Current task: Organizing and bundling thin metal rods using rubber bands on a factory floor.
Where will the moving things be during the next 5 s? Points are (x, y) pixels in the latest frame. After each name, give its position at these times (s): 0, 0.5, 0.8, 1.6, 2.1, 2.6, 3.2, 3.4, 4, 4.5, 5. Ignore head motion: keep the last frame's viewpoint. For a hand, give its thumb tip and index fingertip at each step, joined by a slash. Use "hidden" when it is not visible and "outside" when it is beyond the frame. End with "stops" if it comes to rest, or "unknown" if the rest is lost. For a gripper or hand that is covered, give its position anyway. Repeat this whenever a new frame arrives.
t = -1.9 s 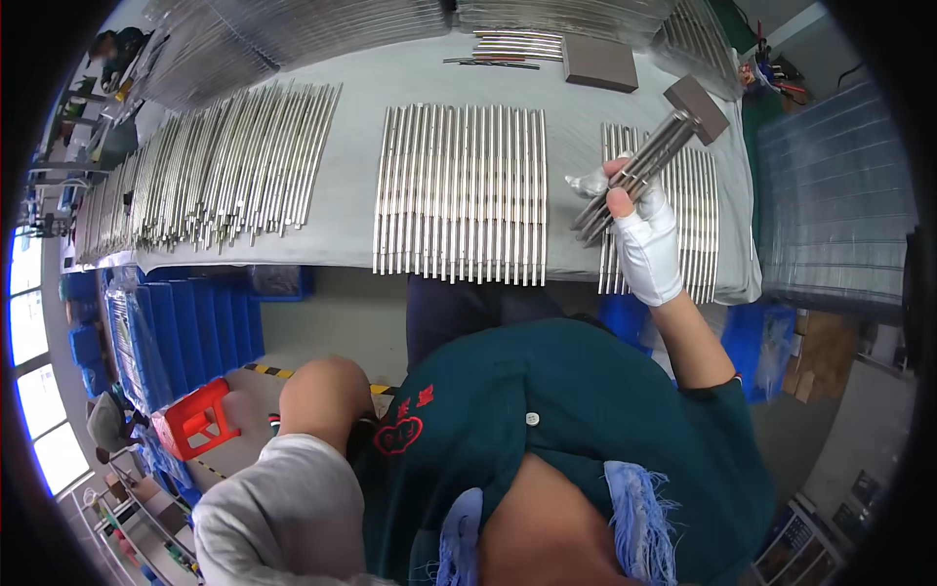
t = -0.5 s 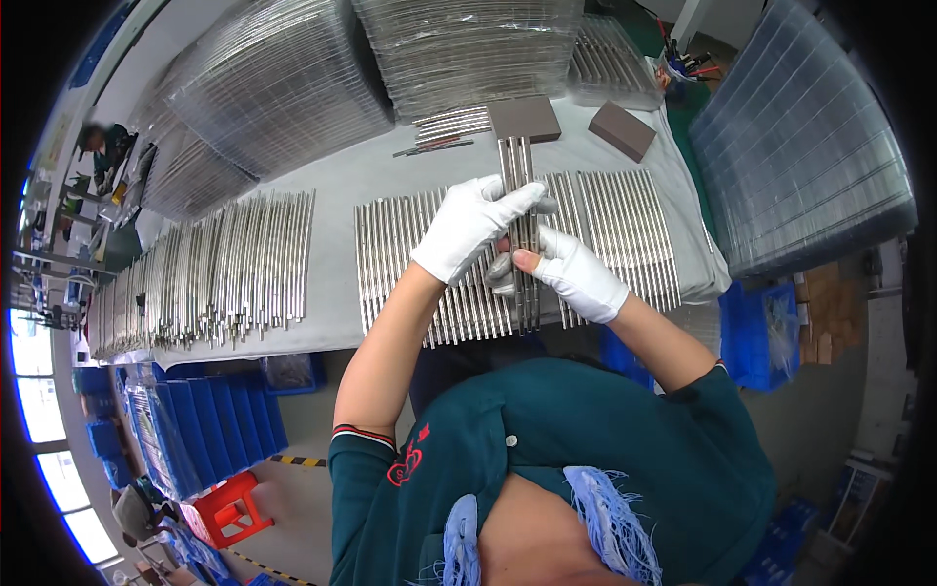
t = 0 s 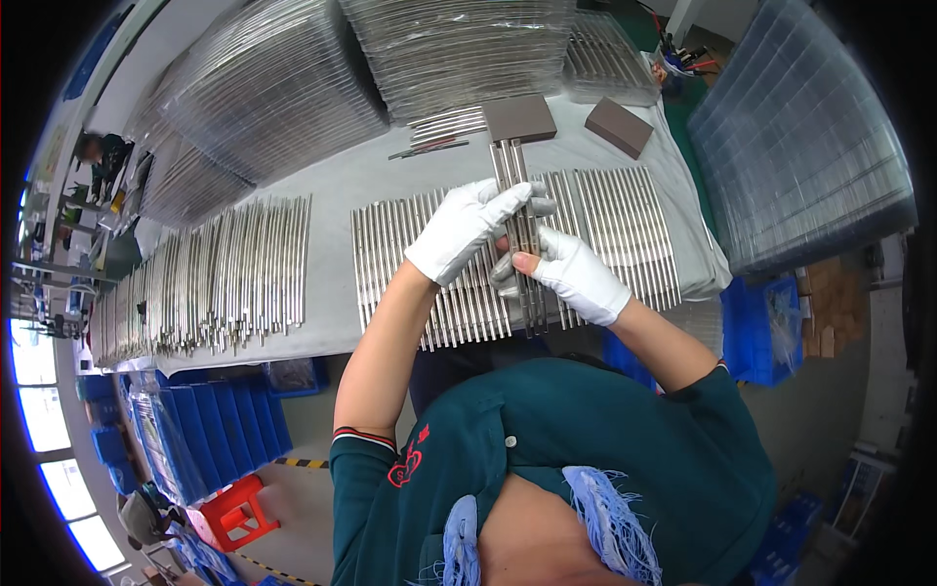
bundle of metal rods: (521, 234) (523, 233) (523, 243) (523, 229) (542, 236) (592, 310) (492, 220) (521, 236) (569, 253) (575, 262) (604, 252)
left hand: (527, 187)/(534, 195) (538, 209)/(542, 191) (539, 213)/(538, 208) (537, 210)/(533, 217) (551, 259)/(562, 237) (561, 305)/(582, 288) (515, 218)/(526, 227) (539, 232)/(547, 239) (583, 253)/(593, 257) (594, 257)/(604, 262) (616, 249)/(627, 247)
right hand: (516, 256)/(502, 246) (517, 262)/(506, 242) (518, 258)/(502, 246) (517, 251)/(503, 248) (540, 267)/(533, 254) (636, 309)/(594, 339) (635, 288)/(639, 262) (645, 323)/(651, 326) (638, 321)/(628, 334) (648, 324)/(642, 345) (617, 348)/(617, 372)

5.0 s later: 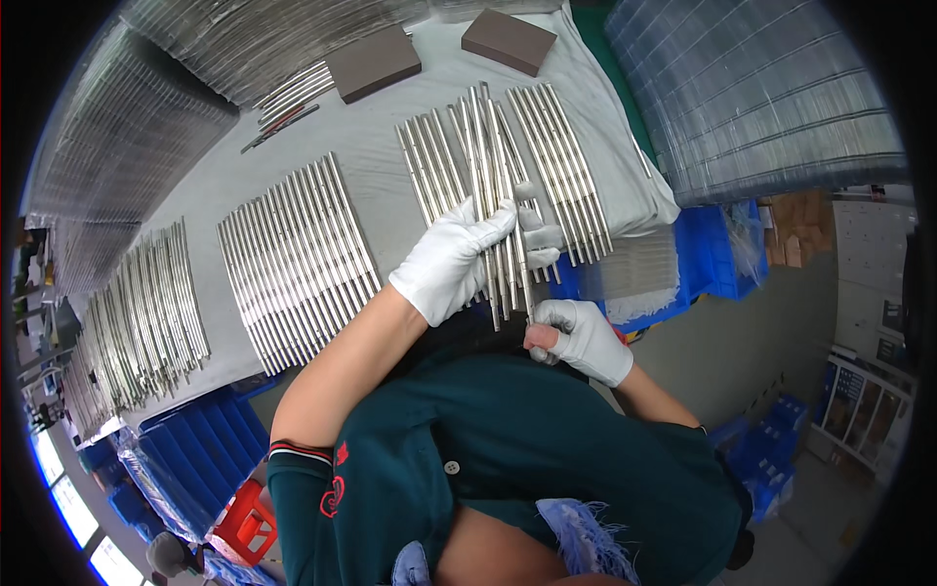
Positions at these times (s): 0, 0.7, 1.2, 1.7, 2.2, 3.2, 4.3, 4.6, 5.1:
bundle of metal rods: (495, 208) (473, 216) (425, 218) (244, 276) (248, 307) (246, 320) (327, 295) (314, 304) (304, 316)
row of metal rods: (527, 183) (527, 183) (527, 183) (482, 196) (417, 201) (387, 220) stops
left hand: (508, 204)/(528, 194) (487, 205)/(505, 201) (441, 194)/(467, 173) (243, 270)/(256, 234) (246, 308)/(254, 272) (240, 316)/(245, 290) (376, 327)/(395, 277) (362, 334)/(382, 277) (348, 337)/(377, 272)
right hand: (532, 322)/(541, 344) (599, 259)/(586, 289) (481, 335)/(494, 327) (493, 240)/(466, 179) (399, 316)/(350, 262) (509, 225)/(492, 165) (290, 297)/(279, 275) (255, 242)/(251, 235) (219, 153)/(207, 238)

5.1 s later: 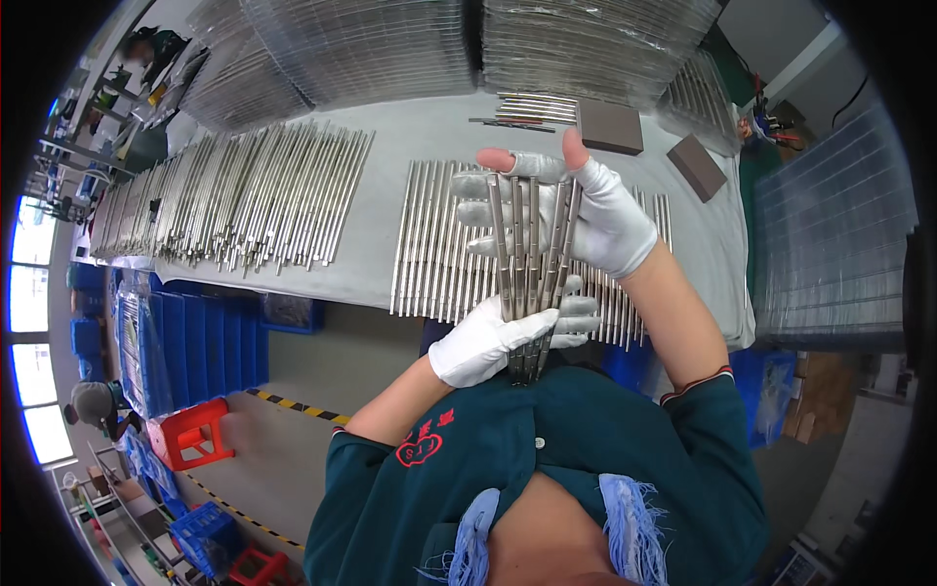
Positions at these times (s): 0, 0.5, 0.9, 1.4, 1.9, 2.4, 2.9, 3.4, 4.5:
bundle of metal rods: (530, 278) (527, 280) (526, 283) (529, 279) (557, 270) (695, 266) (674, 280) stops
left hand: (560, 312)/(574, 280) (561, 320)/(579, 286) (562, 319)/(578, 294) (559, 316)/(576, 292) (572, 302)/(583, 293) (388, 217)/(395, 191) unknown

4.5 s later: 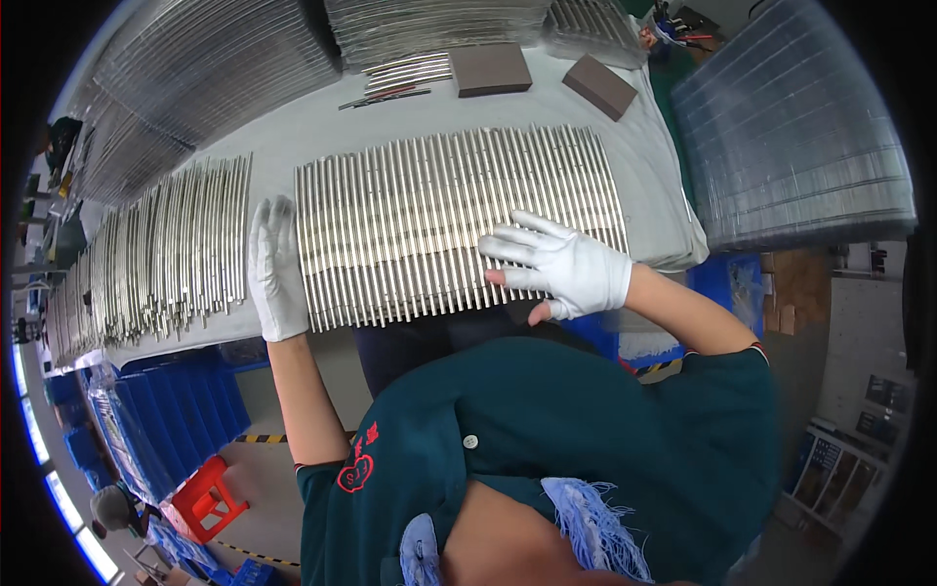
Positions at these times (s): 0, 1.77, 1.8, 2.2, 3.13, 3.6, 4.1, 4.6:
bundle of metal rods: (605, 198) (605, 198) (605, 198) (611, 215) (614, 216) (647, 99) (661, 123) (688, 138)
left hand: (260, 238)/(265, 205) (246, 232)/(249, 205) (246, 231)/(249, 205) (248, 226)/(255, 196) (242, 227)/(251, 199) (249, 235)/(255, 206) (250, 239)/(256, 207) (271, 227)/(282, 191)
right hand: (532, 326)/(492, 270) (666, 250)/(672, 217) (664, 257)/(669, 222) (627, 254)/(632, 212) (609, 262)/(608, 231) (650, 84)/(640, 72) (663, 104)/(646, 98) (698, 114)/(670, 106)

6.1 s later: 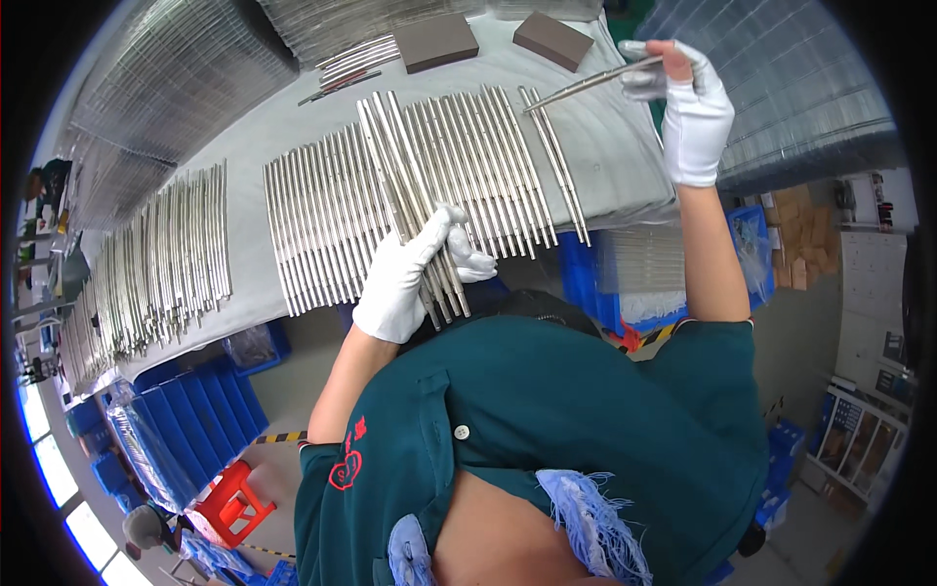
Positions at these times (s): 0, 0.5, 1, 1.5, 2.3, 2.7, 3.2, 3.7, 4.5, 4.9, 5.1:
bundle of metal rods: (414, 208) (416, 209) (426, 204) (432, 208) (422, 266) (435, 229) (574, 28) outside (261, 162) (203, 285) (200, 318)
single metal rod: (593, 81) (548, 156) hidden hidden hidden hidden hidden hidden hidden hidden hidden
left hand: (436, 210)/(456, 218) (439, 217)/(462, 217) (450, 217)/(472, 220) (462, 229)/(485, 231) (377, 251)/(395, 223) (420, 206)/(423, 194) (281, 220)/(230, 172) (231, 317)/(192, 302) (311, 140)/(338, 89) (159, 264)/(190, 287) (174, 314)/(163, 293)
right hand: (669, 52)/(648, 47) (514, 70)/(532, 81) (557, 145)/(557, 123) (428, 193)/(410, 184) (499, 193)/(441, 264) (495, 265)/(477, 283) (587, 69)/(571, 76) outside (388, 154)/(363, 112) outside outside

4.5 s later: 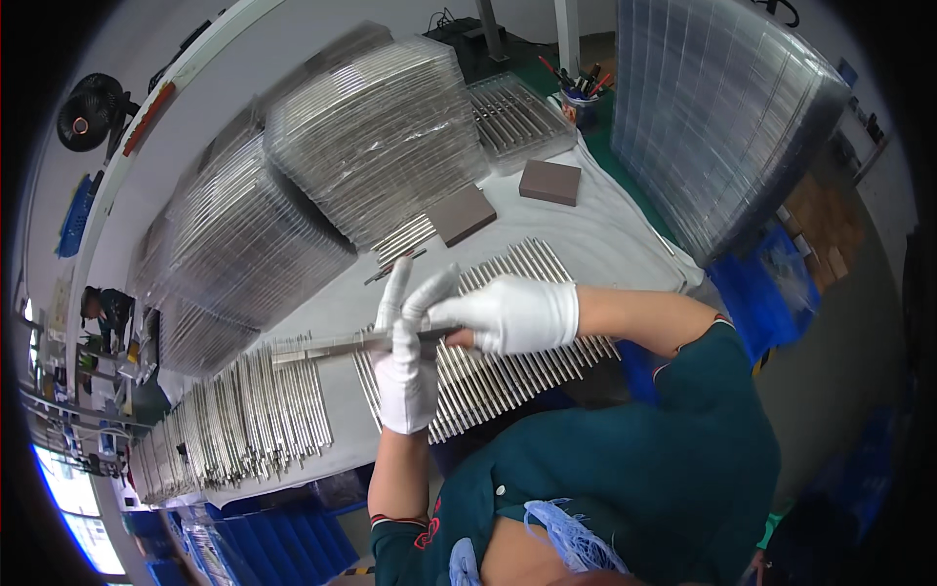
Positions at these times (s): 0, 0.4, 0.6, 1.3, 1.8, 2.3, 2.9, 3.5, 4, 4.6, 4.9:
bundle of metal rods: (366, 344) (324, 430) (316, 455) (310, 458) (324, 470) (341, 513) (351, 528) (355, 525) (356, 542) (346, 533) (345, 518)
clear plastic tray: hidden hidden hidden hidden (731, 127) (711, 127) (713, 126) (710, 108) hidden (530, 90) (520, 109)
left hand: (404, 332)/(409, 287) (281, 413)/(314, 432) (291, 450)/(282, 435) (275, 455)/(303, 454) (291, 456)/(318, 462) (318, 506)/(305, 490) (326, 522)/(339, 517) (332, 520)/(328, 503) (328, 533)/(340, 524) (318, 526)/(338, 523) (318, 509)/(320, 493)
right hand: (456, 329)/(430, 299) (550, 95)/(536, 94) (565, 88)/(560, 76) (578, 88)/(574, 77) unknown

